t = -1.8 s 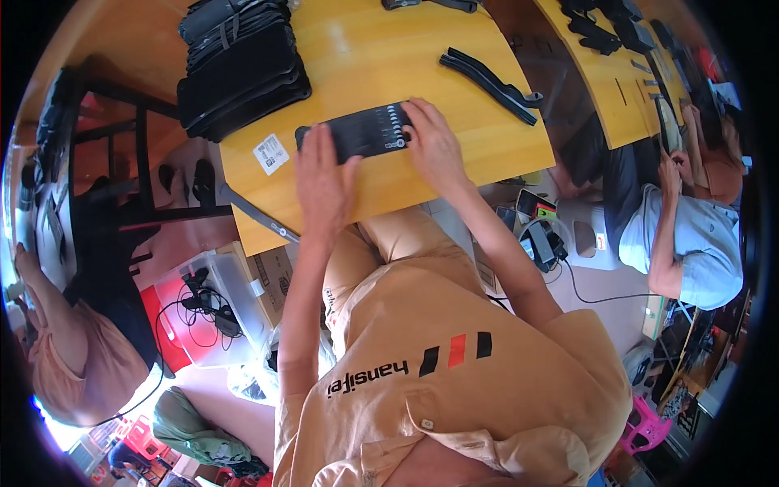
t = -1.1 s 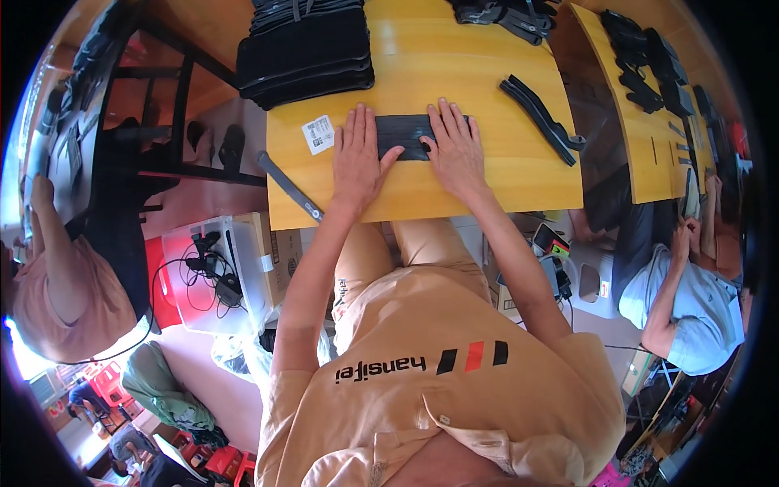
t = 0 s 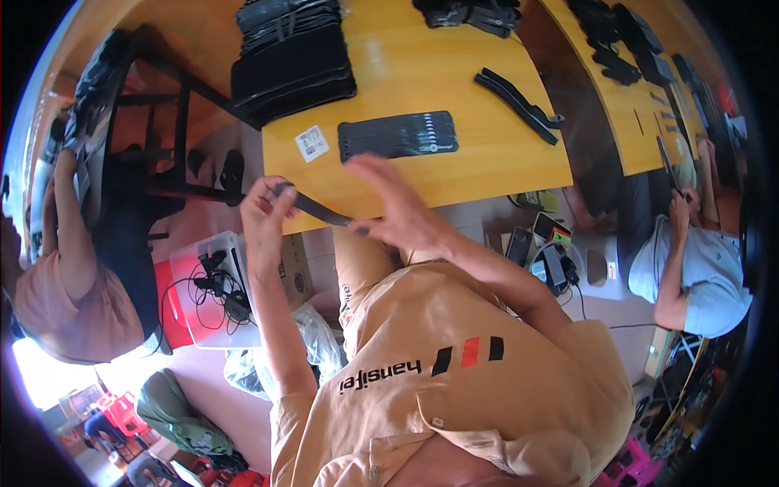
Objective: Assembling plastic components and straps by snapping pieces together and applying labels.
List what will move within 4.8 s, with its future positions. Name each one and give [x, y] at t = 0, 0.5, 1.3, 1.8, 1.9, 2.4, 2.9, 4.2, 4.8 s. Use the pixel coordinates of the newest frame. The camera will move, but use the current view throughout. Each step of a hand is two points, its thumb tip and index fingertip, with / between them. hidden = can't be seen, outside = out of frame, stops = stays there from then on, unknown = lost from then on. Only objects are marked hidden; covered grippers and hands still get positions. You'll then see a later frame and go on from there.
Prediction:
single gray strap with logo: [320, 211] [378, 197] [397, 165] [401, 165] [401, 165] [398, 165] [399, 165] hidden hidden
left hand: [291, 188]/[288, 185] [316, 192]/[313, 190] [344, 166]/[340, 166] [346, 167]/[342, 167] [345, 167]/[341, 168] [344, 167]/[340, 168] [344, 167]/[340, 167] [398, 142]/[380, 110] [403, 145]/[380, 112]
right hand: [365, 201]/[361, 164] [446, 198]/[432, 198] [458, 159]/[458, 153] [462, 157]/[459, 151] [462, 157]/[459, 151] [457, 157]/[458, 153] [457, 157]/[459, 154] [408, 137]/[413, 109] [405, 141]/[409, 110]

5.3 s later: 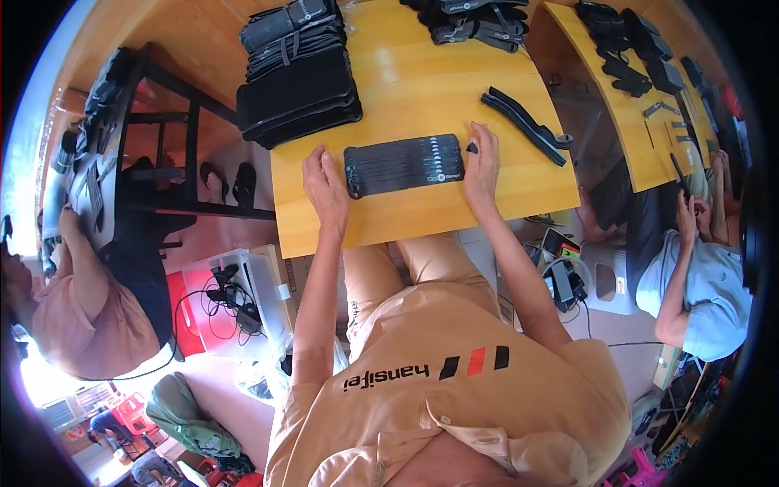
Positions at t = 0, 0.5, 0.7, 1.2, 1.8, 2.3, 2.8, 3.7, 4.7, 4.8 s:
sheet of joined gray straps: [404, 164] [404, 165] [408, 164] [418, 171] [359, 181] [387, 202] [389, 214] [398, 201] [358, 199] [341, 181]
left hand: [333, 154]/[328, 148] [354, 142]/[346, 163] [356, 145]/[349, 159] [408, 150]/[398, 162] [277, 199]/[283, 215] [300, 204]/[326, 208] [297, 204]/[329, 200] [323, 215]/[344, 206] [341, 189]/[340, 175] [319, 181]/[317, 172]
right hand: [466, 143]/[470, 123] [474, 144]/[466, 136] [476, 143]/[467, 137] [498, 136]/[483, 130] [497, 126]/[467, 127] [455, 136]/[435, 156] [473, 151]/[445, 158] [487, 151]/[461, 156] [425, 180]/[406, 153] [421, 197]/[408, 173]

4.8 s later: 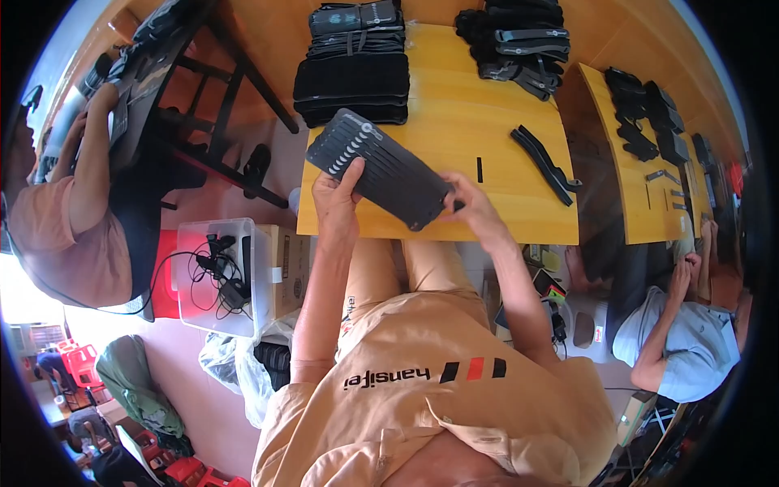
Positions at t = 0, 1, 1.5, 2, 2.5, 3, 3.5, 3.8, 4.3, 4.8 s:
sheet of joined gray straps: [382, 169] [350, 76] [353, 79] [358, 73] [349, 75] stops
thick bundle of dark straps: [543, 164] [543, 164] [543, 164] [543, 164] [543, 164] [543, 164] [479, 169] [445, 178] [444, 186] [299, 207]
thin bent bundle of dark straps: hidden hidden hidden hidden hidden hidden hidden hidden [473, 216] [569, 172]
left hand: [363, 163]/[362, 156] [294, 67]/[289, 68] [306, 70]/[293, 69] [354, 71]/[346, 46] [351, 82]/[352, 56] [351, 95]/[354, 78] [475, 209]/[476, 204] [461, 214]/[463, 207] [438, 227]/[442, 221] [300, 233]/[311, 239]
right hand: [448, 202]/[440, 178] [396, 55]/[403, 56] [395, 62]/[407, 58] [370, 72]/[378, 47] [377, 83]/[384, 57] [554, 192]/[567, 169] [488, 224]/[506, 199] [466, 236]/[472, 209] [485, 246]/[481, 231] [574, 214]/[568, 208]

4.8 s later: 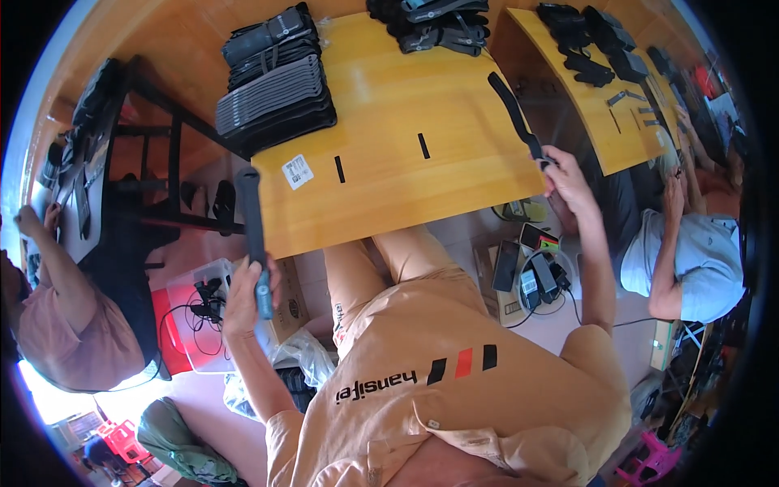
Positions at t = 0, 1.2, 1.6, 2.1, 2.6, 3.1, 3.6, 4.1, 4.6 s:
thick bundle of dark straps: [254, 237] [312, 216] [315, 211] [318, 210] [319, 211] [318, 216] [319, 214] [327, 219] [329, 233]
thin bent bundle of dark straps: [520, 123] [484, 135] stops
left hand: [262, 262]/[275, 264] [353, 245]/[344, 220] [366, 243]/[349, 219] [367, 240]/[350, 215] [367, 245]/[353, 218] [365, 248]/[353, 226] [368, 254]/[355, 226] [366, 251]/[360, 234] [358, 266]/[354, 272]
right hand: [539, 165]/[531, 160] [378, 252]/[371, 245] [384, 246]/[378, 239] [386, 239]/[381, 234] [387, 241]/[381, 237] [381, 248]/[375, 245] [382, 250]/[379, 247] [386, 246]/[380, 242] [373, 260]/[368, 259]

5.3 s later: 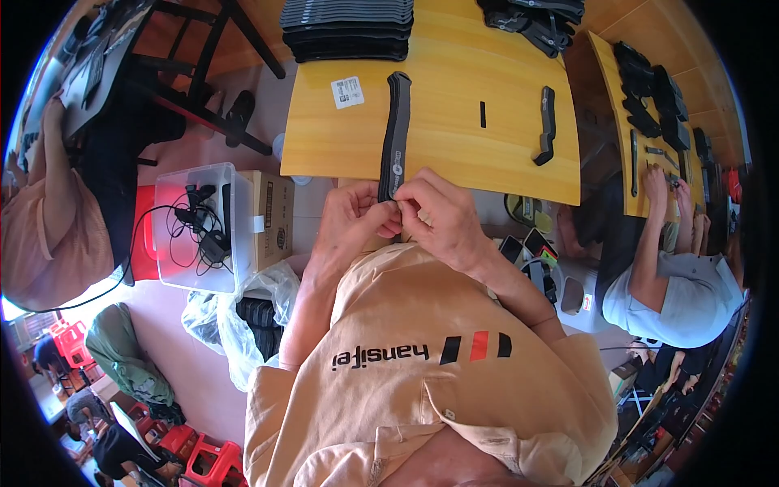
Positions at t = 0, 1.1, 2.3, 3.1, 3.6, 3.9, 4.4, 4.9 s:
thick bundle of dark straps: [394, 138] [408, 140] [426, 151] [443, 170] [447, 173] [441, 169] [455, 179] [304, 196]
single gray strap with logo: hidden hidden hidden hidden [452, 199] [455, 196] [460, 195] [628, 121]
left hand: [391, 206]/[399, 199] [401, 194]/[411, 197] [421, 201]/[416, 215] [435, 205]/[433, 226] [434, 193]/[432, 222] [436, 186]/[434, 221] [435, 202]/[427, 237] [253, 237]/[264, 269]
right hand: [406, 203]/[408, 197] [418, 194]/[419, 187] [462, 163]/[467, 158] [451, 211]/[460, 211] [465, 192]/[463, 208] [463, 189]/[462, 205] [477, 186]/[474, 195] [646, 112]/[638, 105]

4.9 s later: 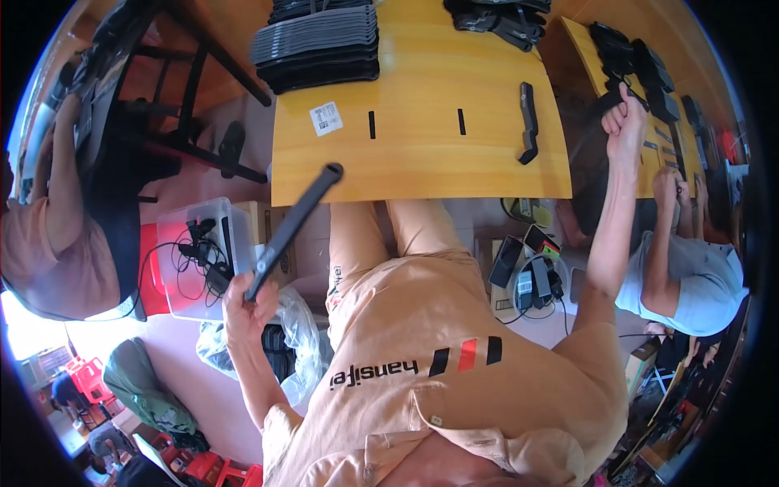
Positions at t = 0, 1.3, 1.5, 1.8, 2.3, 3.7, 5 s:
thick bundle of dark straps: [292, 228] [310, 162] stops
single gray strap with logo: [605, 103] [458, 204] [444, 186] [417, 177] [411, 131] [409, 115] [408, 114]
left hand: [249, 272]/[263, 301] [439, 192]/[443, 202] [431, 183]/[428, 193] [411, 180]/[404, 184] [371, 134]/[366, 135] [365, 113]/[362, 112] [379, 149]/[365, 112]
right hand: [623, 91]/[614, 85] [478, 197]/[455, 184] [470, 187]/[456, 170] [460, 173]/[454, 171] [456, 132]/[453, 133] [460, 113]/[462, 116] [435, 143]/[448, 115]

